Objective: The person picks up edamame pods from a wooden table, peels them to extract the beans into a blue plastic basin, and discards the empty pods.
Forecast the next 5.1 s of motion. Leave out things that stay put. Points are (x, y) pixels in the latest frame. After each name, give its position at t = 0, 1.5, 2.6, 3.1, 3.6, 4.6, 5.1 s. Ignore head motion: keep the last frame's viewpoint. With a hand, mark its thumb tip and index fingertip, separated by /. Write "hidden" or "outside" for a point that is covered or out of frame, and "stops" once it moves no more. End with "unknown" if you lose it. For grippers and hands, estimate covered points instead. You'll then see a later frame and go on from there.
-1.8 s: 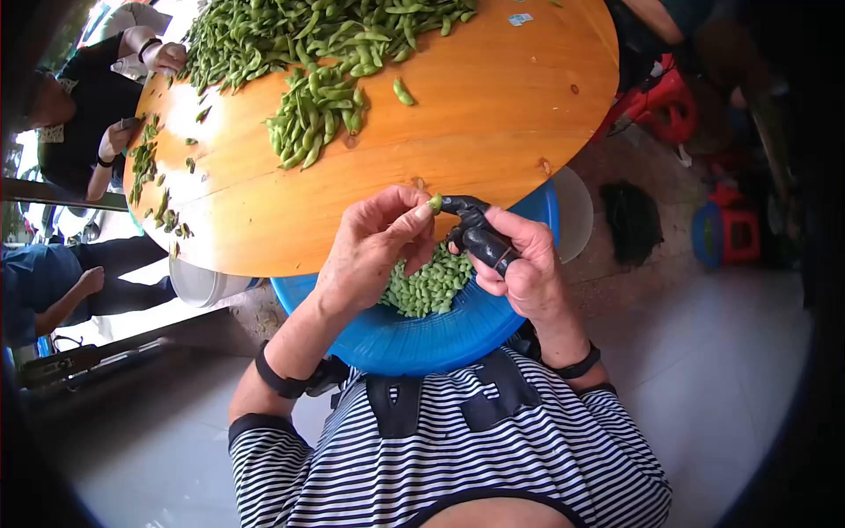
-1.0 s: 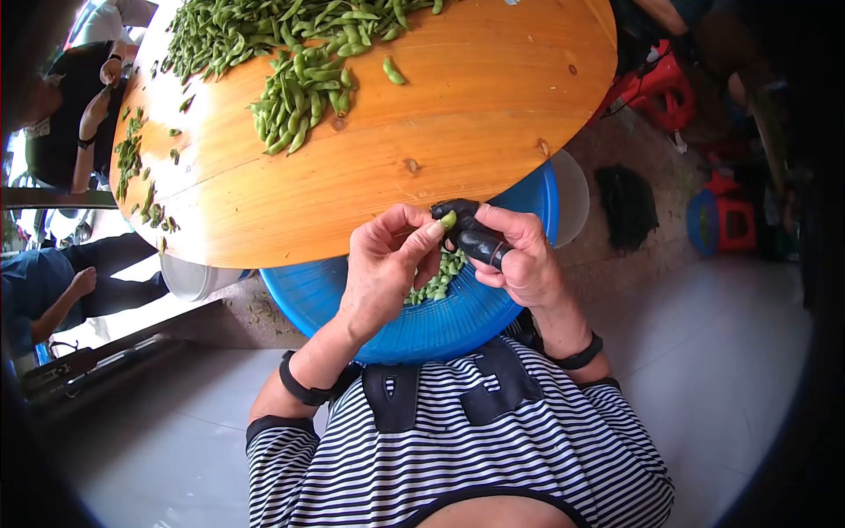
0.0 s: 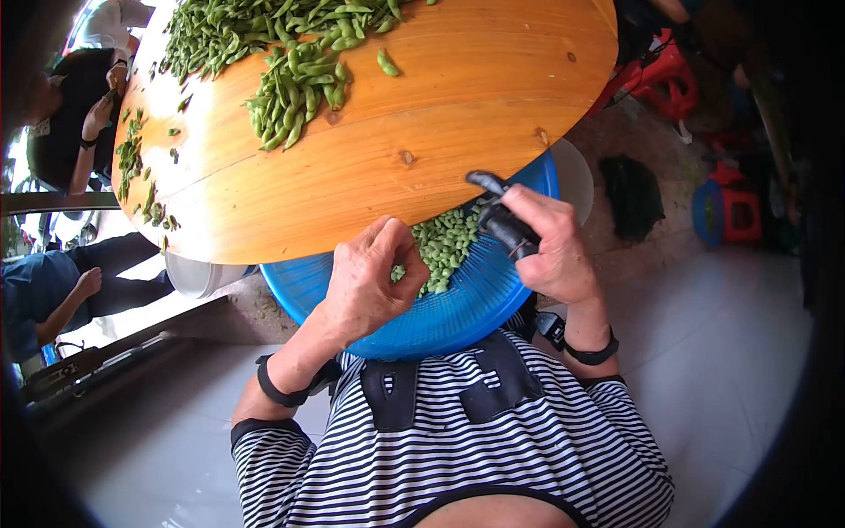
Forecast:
green edamame pod: (387, 62) (429, 171) (424, 195) (421, 195) (409, 204) hidden hidden
left hand: (410, 258)/(403, 251) (421, 192)/(415, 190) (428, 207)/(409, 219) (409, 192)/(435, 196) (411, 204)/(423, 185) (381, 129)/(381, 129) (392, 209)/(386, 203)
right hand: (518, 241)/(488, 192) (480, 213)/(446, 181) (485, 224)/(441, 206) (469, 244)/(440, 198) (460, 245)/(433, 199) (604, 195)/(592, 147) (589, 198)/(573, 155)

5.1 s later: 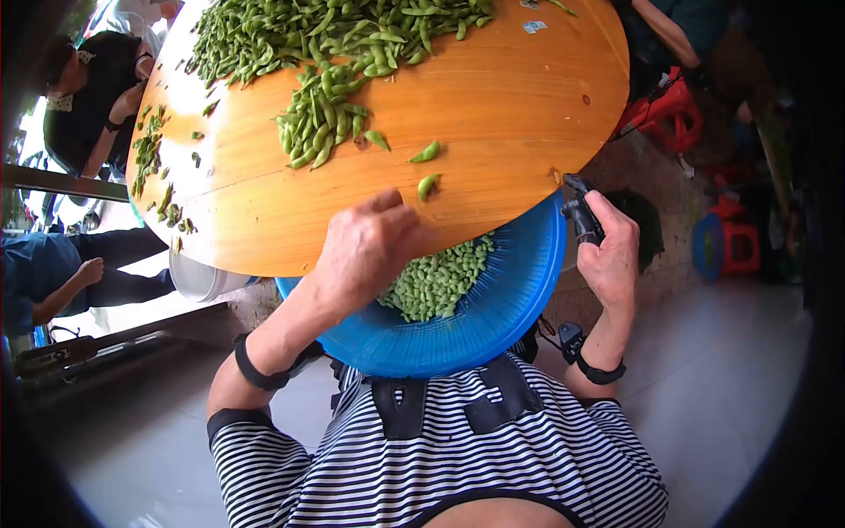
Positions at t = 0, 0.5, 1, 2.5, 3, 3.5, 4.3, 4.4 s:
green edamame pod: (428, 186) (447, 211) (446, 225) hidden hidden hidden hidden hidden
green edamame pod: (425, 153) (425, 153) (425, 153) (470, 188) (457, 229) (458, 274) (598, 207) hidden
left hand: (415, 237)/(410, 230) (435, 219)/(439, 220) (439, 231)/(436, 235) (460, 201)/(458, 191) (449, 236)/(445, 233) (448, 283)/(436, 289) (364, 149)/(373, 136) (360, 147)/(369, 135)
right hand: (593, 236)/(582, 196) (495, 254)/(462, 227) (492, 258)/(455, 231) (550, 244)/(528, 202) (506, 265)/(469, 247) (503, 289)/(478, 264) (628, 230)/(628, 202) (630, 232)/(629, 200)

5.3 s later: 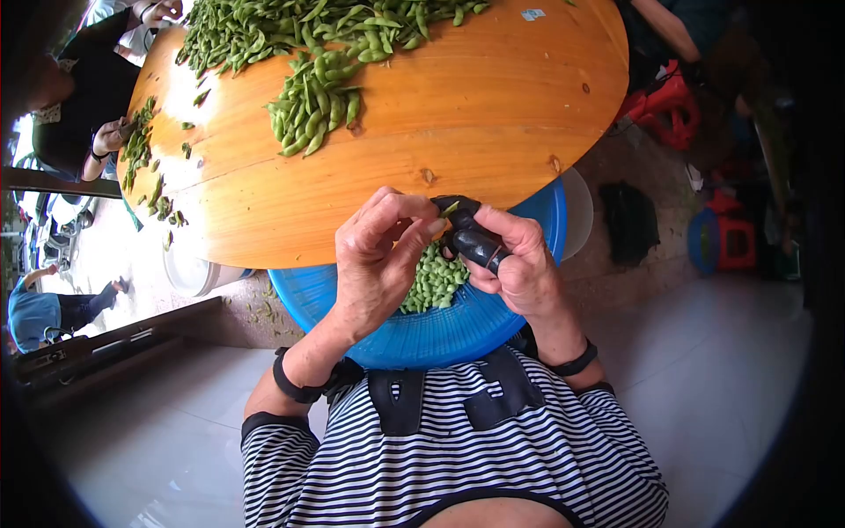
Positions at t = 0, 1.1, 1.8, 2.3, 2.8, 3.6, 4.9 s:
small heap of edamame pods: (313, 104) (313, 104) (443, 140) (428, 154) stops
green edamame pod: hidden hidden hidden hidden hidden (466, 246) (450, 260)
left hand: (438, 225)/(432, 222) (478, 261)/(484, 227) (431, 150)/(408, 94) (465, 242)/(485, 229) (447, 220)/(447, 204) (455, 256)/(458, 271) (446, 257)/(449, 276)
right hand: (482, 246)/(450, 231) (521, 237)/(513, 212) (588, 203)/(574, 174) (583, 206)/(564, 183) (597, 227)/(582, 212) (520, 294)/(481, 274) (485, 289)/(469, 265)

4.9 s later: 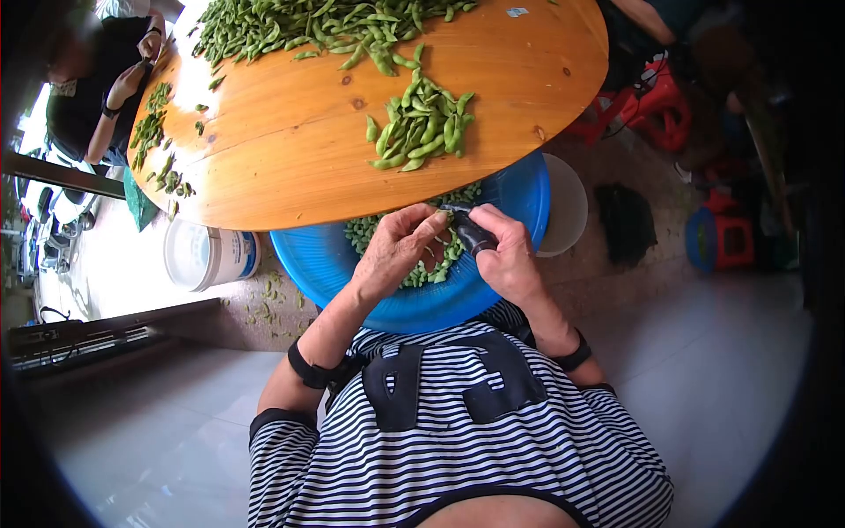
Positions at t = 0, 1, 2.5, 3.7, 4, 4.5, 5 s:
green edamame pod: (388, 162) (385, 158) hidden (450, 238) (437, 227) (442, 224) (575, 186)
left hand: (442, 212)/(446, 234) (382, 171)/(380, 161) (357, 207)/(355, 190) (446, 247)/(435, 242) (449, 239)/(442, 240) (435, 225)/(448, 220) (422, 232)/(436, 216)
right hand: (482, 245)/(464, 221) (596, 228)/(591, 194) (523, 242)/(500, 236) (492, 255)/(457, 235) (483, 262)/(453, 241) (480, 262)/(461, 229) (600, 230)/(597, 199)

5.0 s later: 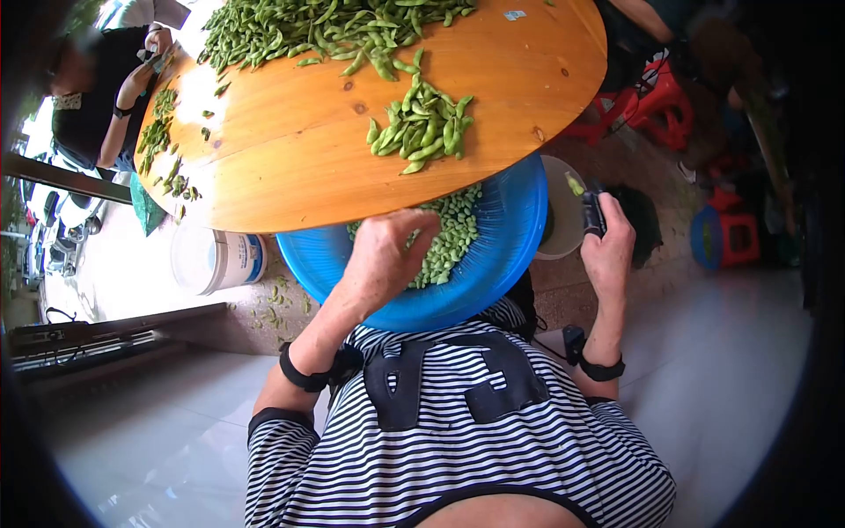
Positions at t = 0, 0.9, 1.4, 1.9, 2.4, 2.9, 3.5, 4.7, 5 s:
green edamame pod: (372, 131) (368, 142) (445, 203) (462, 227) (453, 222) (453, 213) (458, 218) (552, 204) hidden
left hand: (424, 232)/(437, 217) (362, 164)/(355, 163) (435, 220)/(436, 208) (452, 238)/(457, 231) (459, 224)/(444, 237) (445, 229)/(455, 199) (436, 208)/(454, 211) (425, 236)/(438, 225) (415, 173)/(414, 161)
right hand: (600, 228)/(596, 197) (475, 231)/(446, 203) (485, 233)/(453, 219) (504, 248)/(471, 231) (490, 252)/(463, 226) (494, 247)/(470, 220) (501, 236)/(475, 221) (581, 233)/(576, 200) (567, 223)/(558, 193)

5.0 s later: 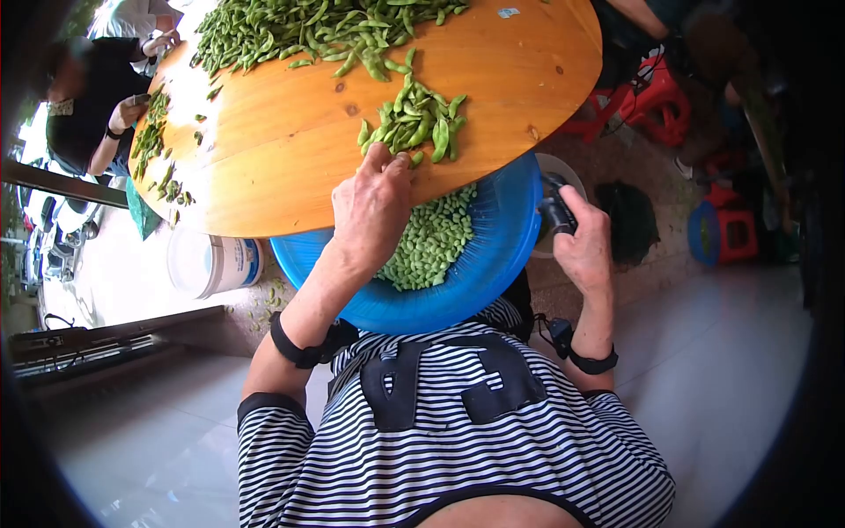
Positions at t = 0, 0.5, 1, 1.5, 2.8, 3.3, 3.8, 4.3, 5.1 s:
green edamame pod: (416, 160) (446, 205) (452, 223) (446, 223) (442, 224) (553, 192) hidden hidden hidden
green edamame pod: (380, 169) (380, 169) (380, 169) (380, 169) (380, 169) (380, 169) (437, 199) (447, 213) (444, 226)
left hand: (407, 175)/(406, 163) (436, 224)/(435, 212) (446, 229)/(442, 227) (452, 234)/(441, 237) (437, 228)/(450, 220) (423, 237)/(430, 230) (433, 221)/(423, 215) (443, 231)/(427, 231) (435, 235)/(444, 217)
right hand: (563, 223)/(553, 192) (486, 246)/(462, 224) (492, 245)/(468, 222) (493, 251)/(463, 242) (483, 258)/(465, 229) (587, 229)/(578, 198) (492, 250)/(459, 235) (488, 242)/(456, 230) (491, 262)/(470, 238)

